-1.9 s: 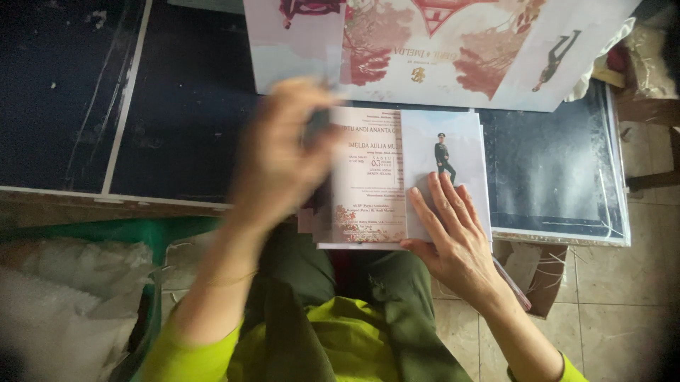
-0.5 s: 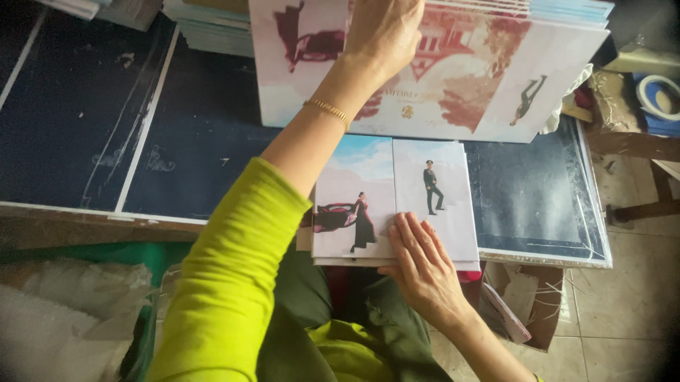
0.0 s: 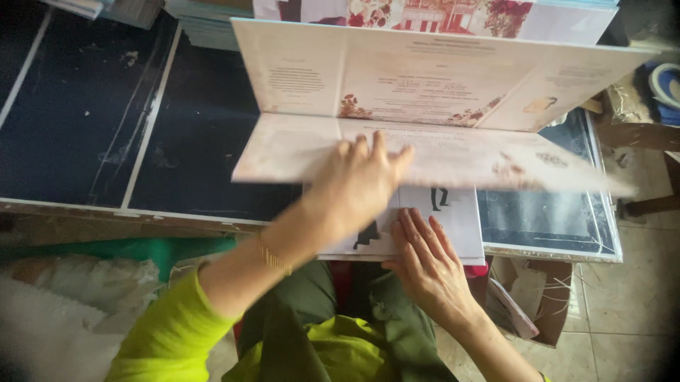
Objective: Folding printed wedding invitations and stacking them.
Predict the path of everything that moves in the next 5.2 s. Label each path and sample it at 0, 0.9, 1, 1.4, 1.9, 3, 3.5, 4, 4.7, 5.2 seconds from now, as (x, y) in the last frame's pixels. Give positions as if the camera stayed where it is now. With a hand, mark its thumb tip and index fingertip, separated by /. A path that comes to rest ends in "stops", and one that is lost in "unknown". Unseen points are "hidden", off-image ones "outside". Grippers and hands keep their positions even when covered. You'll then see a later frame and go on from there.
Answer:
tri-fold wedding invitation: (420, 154) (375, 196) (370, 196) (381, 204) (404, 199) (406, 202) (405, 205) (405, 205) hidden hidden
tri-fold wedding invitation: (430, 80) (430, 80) (430, 80) (430, 80) (430, 80) (430, 80) hidden hidden (403, 193) (389, 198)
left hand: (390, 158)/(414, 136) (375, 279)/(381, 215) (375, 280)/(379, 215) (234, 198)/(224, 186) (418, 202)/(413, 148) (416, 174)/(408, 148) unknown
right hand: (387, 261)/(398, 221) (437, 257)/(461, 203) (407, 273)/(434, 207) (404, 272)/(419, 215) (414, 271)/(431, 211) (404, 263)/(406, 230) (399, 264)/(403, 231) (395, 266)/(403, 232) (578, 259)/(581, 233) (396, 272)/(409, 212)

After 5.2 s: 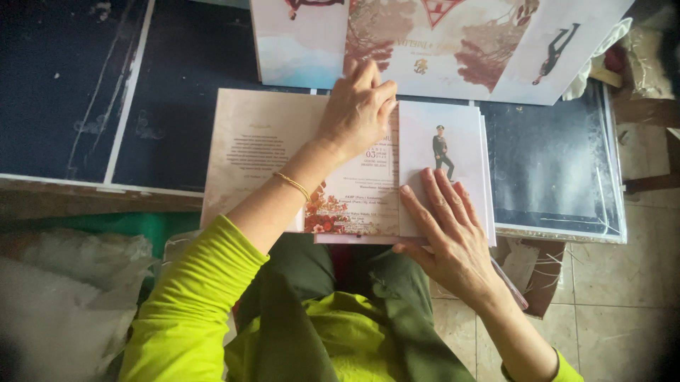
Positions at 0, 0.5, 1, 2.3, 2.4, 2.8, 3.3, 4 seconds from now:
tri-fold wedding invitation: (387, 170) (381, 162) (399, 165) (392, 169) (392, 169) (392, 169) hidden hidden
tri-fold wedding invitation: (436, 45) (436, 45) (436, 45) (435, 21) (433, 34) (421, 118) (395, 178) (369, 175)
left hand: (389, 98)/(390, 90) (215, 135)/(219, 146) (404, 169)/(400, 108) outside unknown
right hand: (392, 248)/(406, 185) (389, 242)/(405, 186) (397, 237)/(420, 177) (370, 246)/(389, 196) (369, 247)/(389, 197) (374, 243)/(393, 206) (546, 244)/(550, 222) (389, 253)/(401, 196)

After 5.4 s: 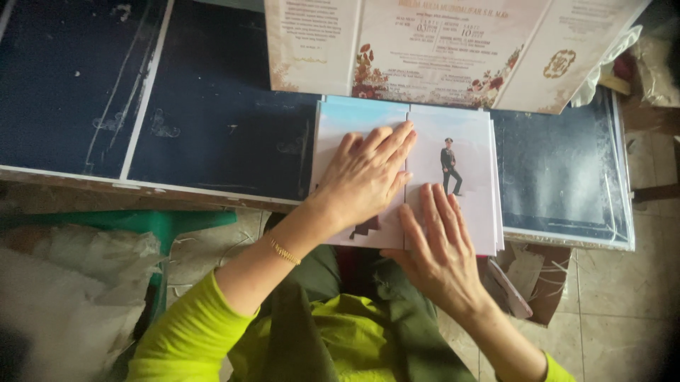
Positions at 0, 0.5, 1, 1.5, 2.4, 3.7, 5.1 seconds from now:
tri-fold wedding invitation: (441, 51) (450, 52) (462, 52) (411, 170) (393, 170) (408, 173) (401, 177)
right hand: (385, 251)/(407, 202) (382, 260)/(402, 212) (380, 262)/(397, 216) (491, 261)/(493, 254) (403, 250)/(417, 188) (407, 248)/(432, 185) (379, 256)/(396, 201)

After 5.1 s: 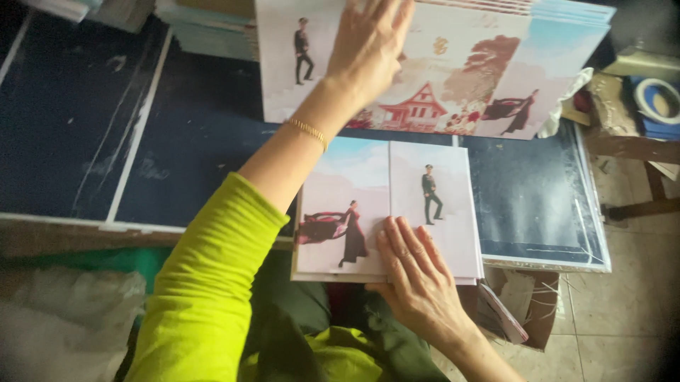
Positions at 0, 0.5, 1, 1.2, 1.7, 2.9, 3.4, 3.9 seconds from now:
tri-fold wedding invitation: (430, 69) (451, 71) (483, 73) (501, 75) (357, 212) (378, 213) (383, 205) (386, 206)
right hand: (371, 283)/(384, 230) (369, 283)/(381, 229) (368, 283)/(379, 232) (366, 278)/(378, 227) (382, 324)/(378, 306) (376, 287)/(380, 237) (552, 231)/(565, 224) (410, 239)/(409, 209)

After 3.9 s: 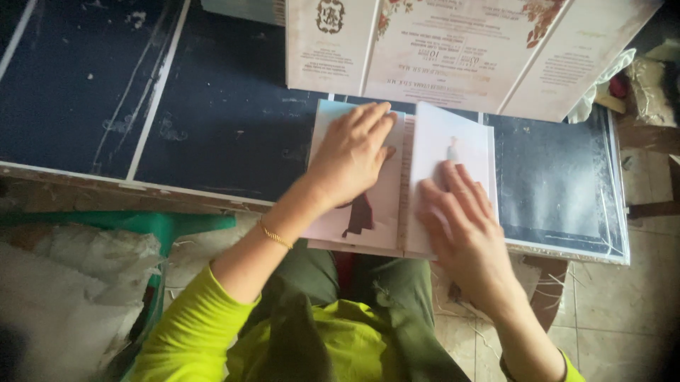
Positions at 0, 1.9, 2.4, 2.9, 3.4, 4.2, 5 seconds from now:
tri-fold wedding invitation: (457, 53) (462, 53) (469, 37) (489, 12) (370, 169) (363, 188) (388, 180)
left hand: (389, 151)/(390, 113) (460, 20)/outside outside outside (403, 231)/(414, 234) (166, 223)/(170, 185) (393, 211)/(397, 163)
right hand: (423, 216)/(425, 185) (369, 256)/(379, 204) (369, 256)/(379, 204) (368, 260)/(378, 207) (451, 242)/(463, 220) (384, 284)/(409, 191) (415, 260)/(422, 195)

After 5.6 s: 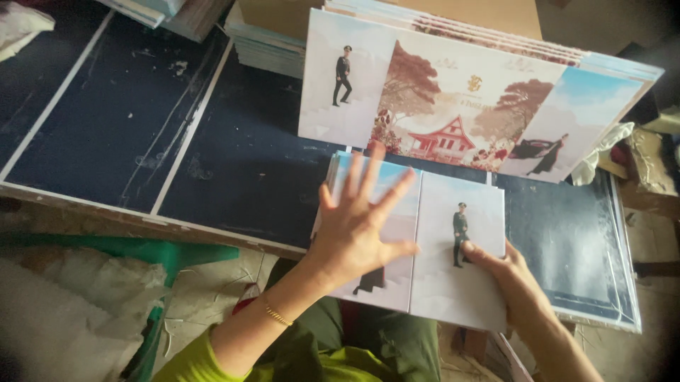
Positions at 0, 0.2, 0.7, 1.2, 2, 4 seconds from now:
tri-fold wedding invitation: (415, 239) (410, 247) (497, 244) (394, 220) hidden hidden
stack of folded invitations: (414, 239) (405, 245) (493, 168) (405, 174) (441, 177) outside
left hand: (418, 257)/(411, 178) (366, 216)/(316, 153) (351, 231)/(310, 101) (331, 218)/(275, 80) (365, 260)/(347, 188) unknown
right hand: (467, 248)/(473, 239) (460, 251)/(467, 238) (519, 252)/(533, 216) (430, 240)/(436, 202) (505, 231)/(510, 125) outside

